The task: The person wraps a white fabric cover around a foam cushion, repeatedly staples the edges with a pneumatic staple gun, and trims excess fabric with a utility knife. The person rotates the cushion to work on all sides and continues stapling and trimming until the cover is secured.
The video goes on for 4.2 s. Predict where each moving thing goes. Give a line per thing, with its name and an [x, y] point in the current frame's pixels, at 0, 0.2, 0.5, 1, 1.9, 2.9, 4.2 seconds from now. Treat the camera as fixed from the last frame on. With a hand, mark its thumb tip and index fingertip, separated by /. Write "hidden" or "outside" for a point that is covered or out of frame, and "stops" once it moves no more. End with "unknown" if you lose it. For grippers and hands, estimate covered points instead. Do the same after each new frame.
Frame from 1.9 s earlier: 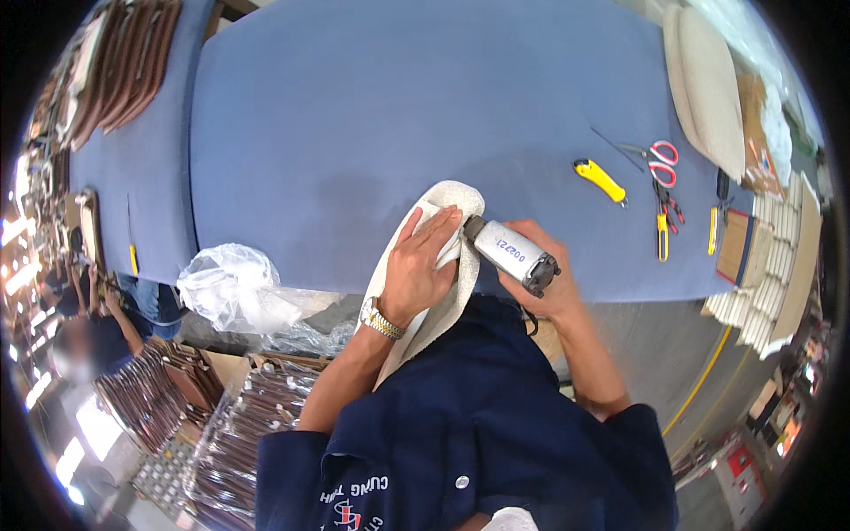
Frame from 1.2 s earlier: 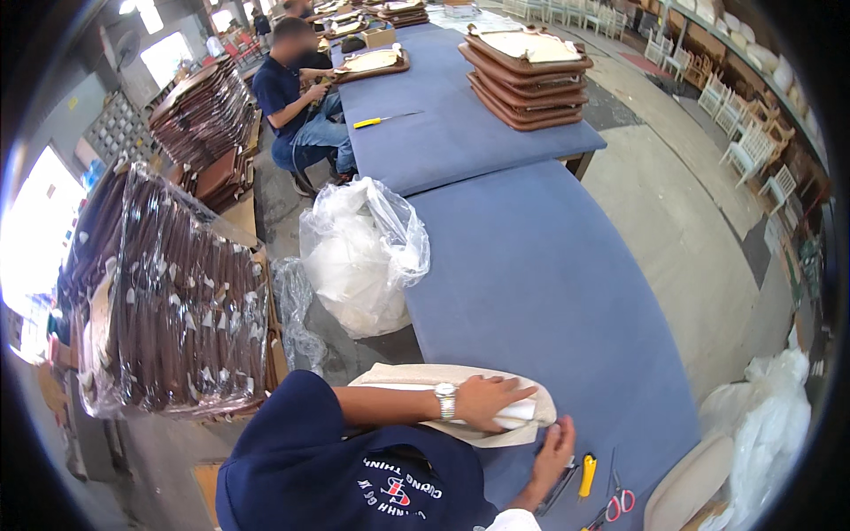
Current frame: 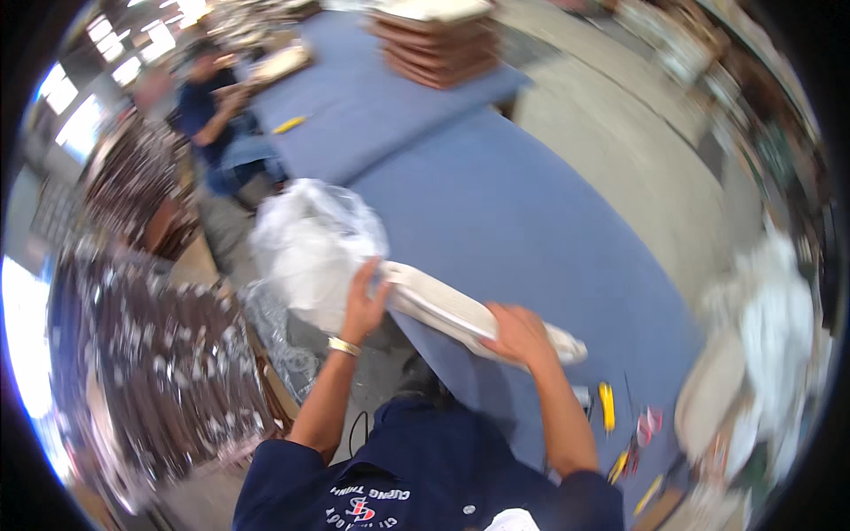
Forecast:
large yellow utility knife: [607, 405] [607, 405] [607, 400] [651, 420] [389, 354] [411, 327] [427, 331]
left hand: [386, 289]/[373, 262] [369, 271]/[368, 254] [361, 268]/[368, 261] [392, 267]/[400, 257] [412, 297]/[413, 297] [412, 307]/[413, 308] [415, 306]/[417, 308]
right hand: [480, 339]/[487, 309] [502, 352]/[513, 322] [612, 416]/[620, 408] [640, 421]/[647, 415] [382, 379]/[422, 339] [424, 354]/[413, 318] [440, 352]/[428, 319]

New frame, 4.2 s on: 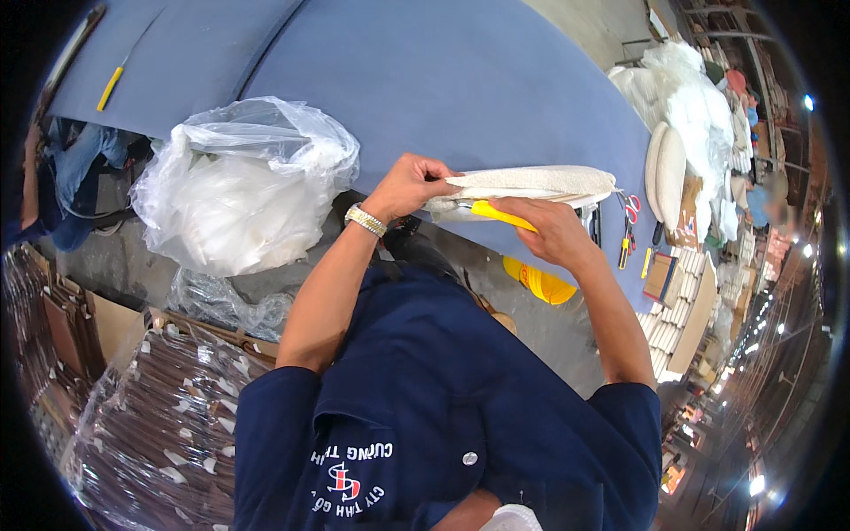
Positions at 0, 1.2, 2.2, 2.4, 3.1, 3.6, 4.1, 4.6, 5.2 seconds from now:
foam cushion in off-white fabric cover: [523, 189] [525, 186] [520, 180] [507, 148] [512, 190] [520, 189] [510, 184] stops
large yellow utility knife: [502, 215] [478, 180] [497, 178] [506, 123] [491, 168] [511, 182] [487, 193] [477, 201] [561, 153]
left hand: [456, 190]/[456, 191] [446, 167]/[438, 184] [443, 205]/[432, 201] [436, 172]/[414, 164] [381, 188]/[375, 192] [423, 199]/[415, 205] [424, 200]/[418, 206] [420, 207]/[417, 210] [417, 199]/[414, 208]
right hand: [517, 229]/[492, 201] [468, 188]/[479, 184] [491, 184]/[473, 158] [499, 131]/[485, 112] [482, 185]/[462, 159] [498, 189]/[481, 162] [491, 195]/[467, 177] [495, 208]/[464, 191] [549, 162]/[544, 129]

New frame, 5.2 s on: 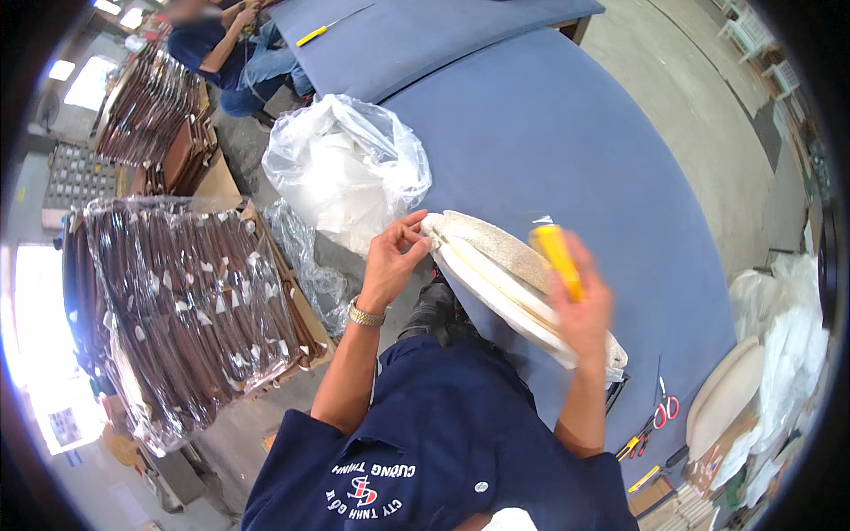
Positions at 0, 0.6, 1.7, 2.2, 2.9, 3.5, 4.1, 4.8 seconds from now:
foam cushion in off-white fabric cover: [523, 285] [499, 317] [511, 261] [511, 261] [511, 261] [515, 256] [573, 226] [606, 212]
large yellow utility knife: [558, 260] [638, 336] stops
left hand: [427, 238]/[422, 244] [393, 257]/[388, 264] [418, 330]/[418, 331] [368, 384]/[378, 378] [340, 332]/[347, 323] [422, 210]/[420, 202] [528, 86]/[553, 105] [581, 218]/[582, 187]
right hand: [556, 274]/[566, 237] [604, 342]/[605, 338] [424, 336]/[423, 331] [425, 428]/[430, 426] [437, 430]/[441, 426] [601, 298]/[609, 298] [493, 373]/[567, 313] [640, 159]/[627, 142]

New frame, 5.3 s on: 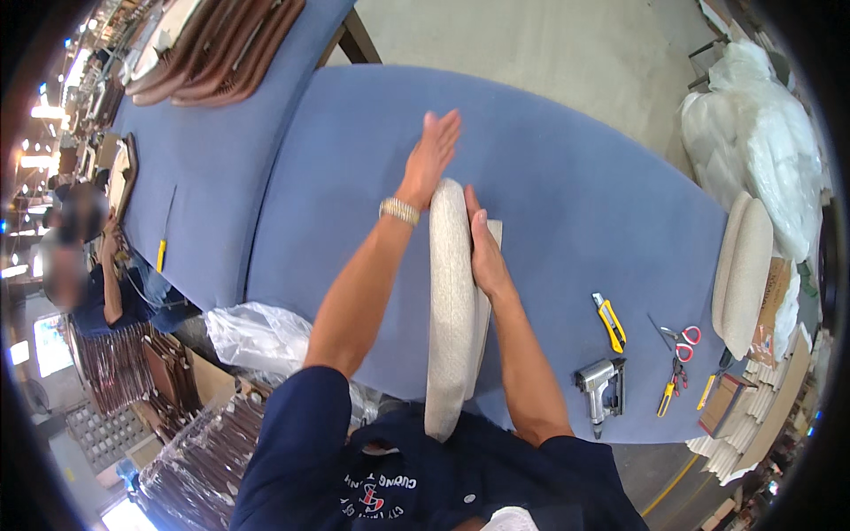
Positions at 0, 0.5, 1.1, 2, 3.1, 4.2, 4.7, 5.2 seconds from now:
foam cushion in off-white fabric cover: [456, 303] [467, 323] [450, 350] [309, 494] [319, 440] [424, 421] [443, 443] [440, 433]
left hand: [436, 118]/[458, 120] [471, 309]/[442, 257] [430, 356]/[416, 314] [250, 438]/[238, 391] [259, 439]/[235, 408] [353, 424]/[364, 411] [465, 416]/[475, 390] [463, 430]/[495, 411]
right hand: [484, 211]/[466, 186] [485, 206]/[476, 193] [457, 291]/[459, 249] [365, 479]/[330, 457] [360, 473]/[344, 467] [502, 393]/[501, 391] [503, 400]/[511, 387] [506, 409]/[501, 414]

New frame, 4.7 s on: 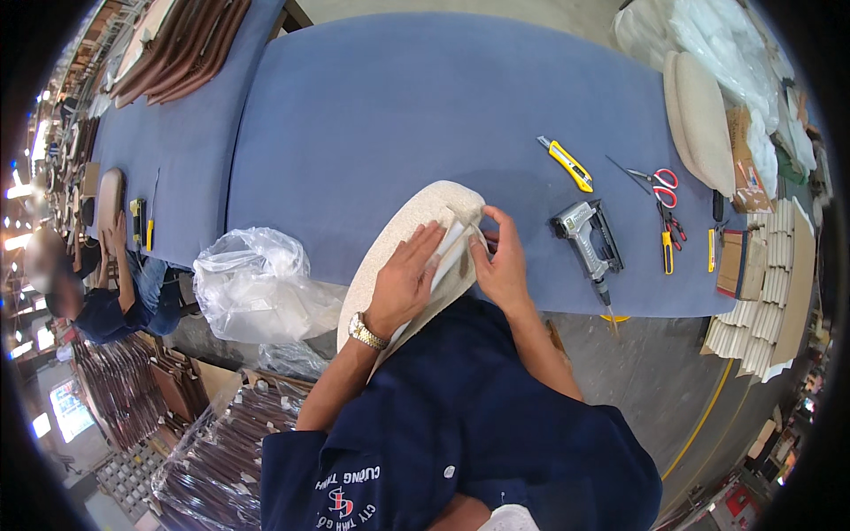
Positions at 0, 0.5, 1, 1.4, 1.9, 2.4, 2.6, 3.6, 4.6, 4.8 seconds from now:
foam cushion in off-white fabric cover: [409, 272] [410, 275] [414, 277] [418, 185] [430, 185] [400, 193] [400, 192] [400, 188] [381, 161] [387, 165]
left hand: [437, 263]/[439, 231] [446, 295]/[469, 254] [335, 328]/[339, 321] [359, 222]/[341, 220] [387, 231]/[391, 226] [414, 271]/[383, 254] [418, 265]/[388, 245] [413, 259]/[378, 246] [369, 252]/[343, 229] [380, 256]/[351, 230]
right hand: [472, 236]/[478, 224] [481, 252]/[481, 266] [495, 233]/[484, 240] [527, 138]/[521, 145] [438, 242]/[446, 269] [393, 235]/[411, 255] [390, 230]/[418, 249] [402, 238]/[421, 246] [366, 230]/[370, 237] [376, 233]/[380, 240]

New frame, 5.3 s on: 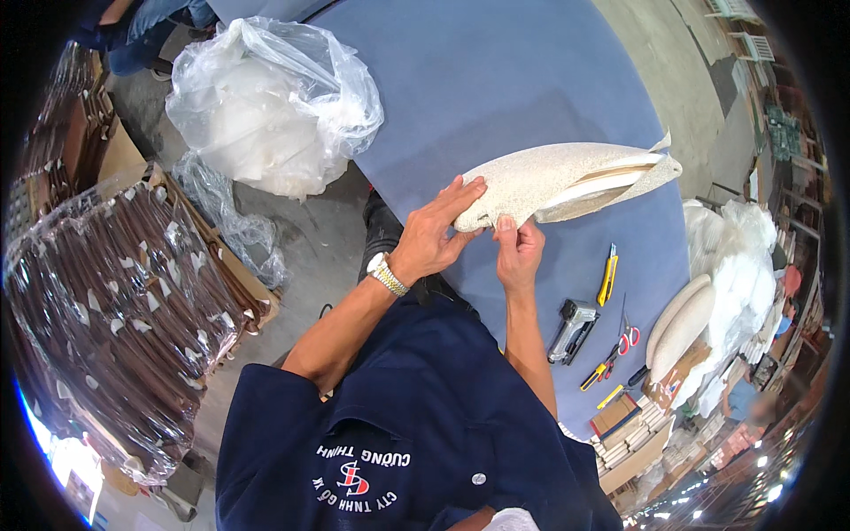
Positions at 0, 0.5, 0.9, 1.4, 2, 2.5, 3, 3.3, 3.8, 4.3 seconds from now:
foam cushion in off-white fabric cover: [568, 183] [555, 198] [562, 185] [567, 181] [566, 190] [567, 204] [565, 204] stops
silver pneumatic staple gun: [574, 331] [574, 331] [574, 331] [574, 331] [573, 322] [576, 326] [531, 290] [530, 289] [524, 287] [511, 284]
left hand: [478, 232]/[482, 186] [482, 272]/[462, 204] [498, 237]/[465, 174] [482, 216]/[462, 168] [482, 218]/[467, 170] [493, 236]/[485, 187] [485, 241]/[486, 189] [481, 248]/[487, 192] [478, 256]/[488, 196] [468, 250]/[490, 192]
right hand: [502, 217]/[491, 222] [505, 249]/[495, 259] [499, 229]/[486, 233] [490, 221]/[476, 217] [557, 315]/[589, 310] [562, 321]/[589, 302] [507, 304]/[525, 253] [508, 304]/[523, 252] [507, 304]/[516, 247] [492, 297]/[507, 241]

